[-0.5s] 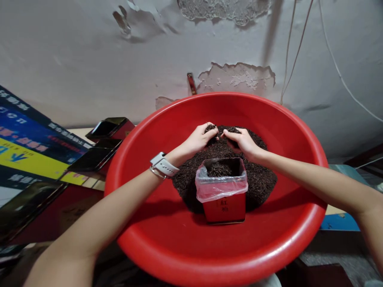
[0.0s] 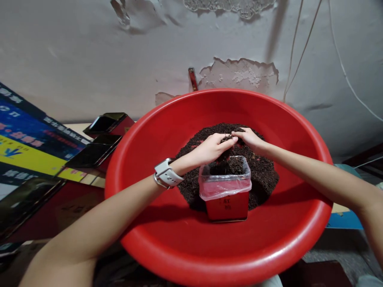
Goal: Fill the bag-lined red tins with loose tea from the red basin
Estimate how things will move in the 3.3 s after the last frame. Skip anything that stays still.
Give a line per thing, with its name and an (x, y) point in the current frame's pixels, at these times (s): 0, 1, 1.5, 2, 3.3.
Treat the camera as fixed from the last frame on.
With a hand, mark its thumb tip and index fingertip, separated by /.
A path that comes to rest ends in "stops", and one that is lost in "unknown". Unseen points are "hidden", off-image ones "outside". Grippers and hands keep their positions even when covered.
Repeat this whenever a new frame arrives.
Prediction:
left hand: (239, 140)/(231, 149) (235, 148)/(236, 155) (239, 161)/(242, 159) (243, 148)/(236, 161) (225, 119)/(226, 129)

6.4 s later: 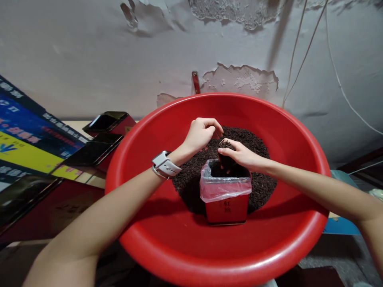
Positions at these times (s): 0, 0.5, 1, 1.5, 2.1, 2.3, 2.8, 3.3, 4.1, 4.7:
red tea tin: (226, 195) (226, 195) (226, 195) (226, 195) (226, 195) (226, 195) (226, 195) (226, 195) (226, 207) (226, 208)
clear plastic liner bag: (226, 181) (226, 181) (226, 181) (226, 181) (226, 181) (226, 181) (226, 181) (226, 181) (226, 204) (226, 206)
left hand: (213, 132)/(223, 135) (213, 133)/(223, 136) (214, 135)/(224, 137) (212, 135)/(225, 136) (214, 138)/(227, 140) (215, 139)/(227, 141) (215, 138)/(227, 140) (229, 155)/(220, 165) (213, 187)/(221, 185) (207, 152)/(213, 152)
right hand: (216, 151)/(220, 151) (216, 151)/(219, 155) (224, 133)/(222, 153) (236, 153)/(238, 149) (220, 162)/(213, 152) (228, 157)/(224, 144) (241, 165)/(237, 159) (235, 137)/(233, 130) (231, 142)/(228, 134) (229, 194)/(218, 188)

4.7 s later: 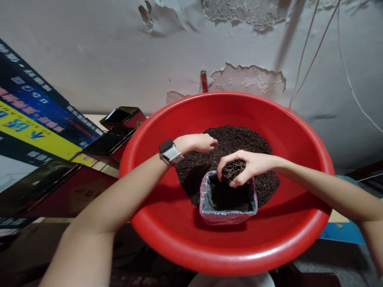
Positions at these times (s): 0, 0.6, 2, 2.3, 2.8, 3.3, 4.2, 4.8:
red tea tin: (228, 201) (228, 201) (247, 137) (235, 140) (232, 143) (232, 143) (230, 147) (232, 149)
clear plastic liner bag: (228, 199) (228, 199) (248, 134) (235, 137) (233, 139) (233, 139) (230, 144) (232, 146)
left hand: (211, 149)/(217, 149) (214, 151)/(216, 153) (231, 125)/(235, 125) (221, 128)/(224, 130) (222, 125)/(216, 134) (240, 152)/(235, 155) (237, 190)/(235, 182) (235, 139)/(234, 134)
right hand: (231, 188)/(221, 182) (230, 188)/(220, 183) (267, 116)/(268, 114) (265, 116)/(266, 114) (243, 116)/(243, 115) (244, 117)/(243, 117) (245, 132)/(242, 140) (244, 134)/(241, 140)

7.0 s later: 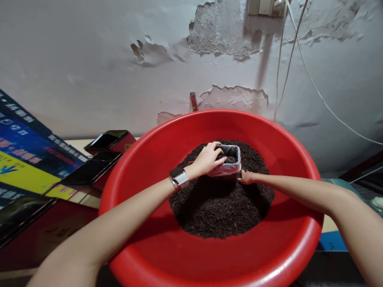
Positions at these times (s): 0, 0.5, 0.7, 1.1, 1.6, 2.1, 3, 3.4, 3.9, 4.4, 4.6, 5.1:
left hand: (226, 158)/(223, 156) (218, 151)/(219, 146) (214, 147)/(219, 145) (211, 148)/(218, 144) stops

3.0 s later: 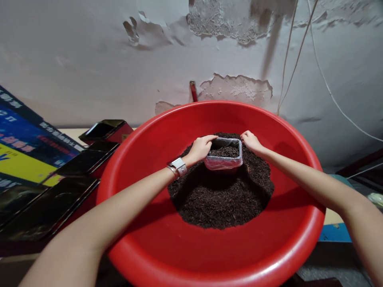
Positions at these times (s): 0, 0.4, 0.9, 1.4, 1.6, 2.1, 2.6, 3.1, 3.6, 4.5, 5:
right hand: (240, 138)/(238, 140) (241, 189)/(235, 176) (240, 209)/(241, 199) (213, 171)/(214, 168) (223, 142)/(226, 139) (222, 148)/(220, 140) (218, 214)/(203, 205) (234, 228)/(212, 205) (234, 225)/(217, 210) (220, 145)/(220, 137) (217, 148)/(215, 136)

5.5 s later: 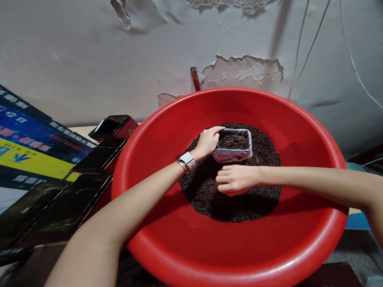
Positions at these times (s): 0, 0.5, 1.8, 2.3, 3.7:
left hand: (216, 133)/(225, 128) (216, 134)/(226, 128) (236, 140)/(233, 146) (215, 130)/(212, 135) (218, 140)/(214, 146)
right hand: (225, 192)/(223, 189) (241, 209)/(228, 192) (238, 202)/(235, 193) (221, 144)/(221, 141) (243, 129)/(240, 140)

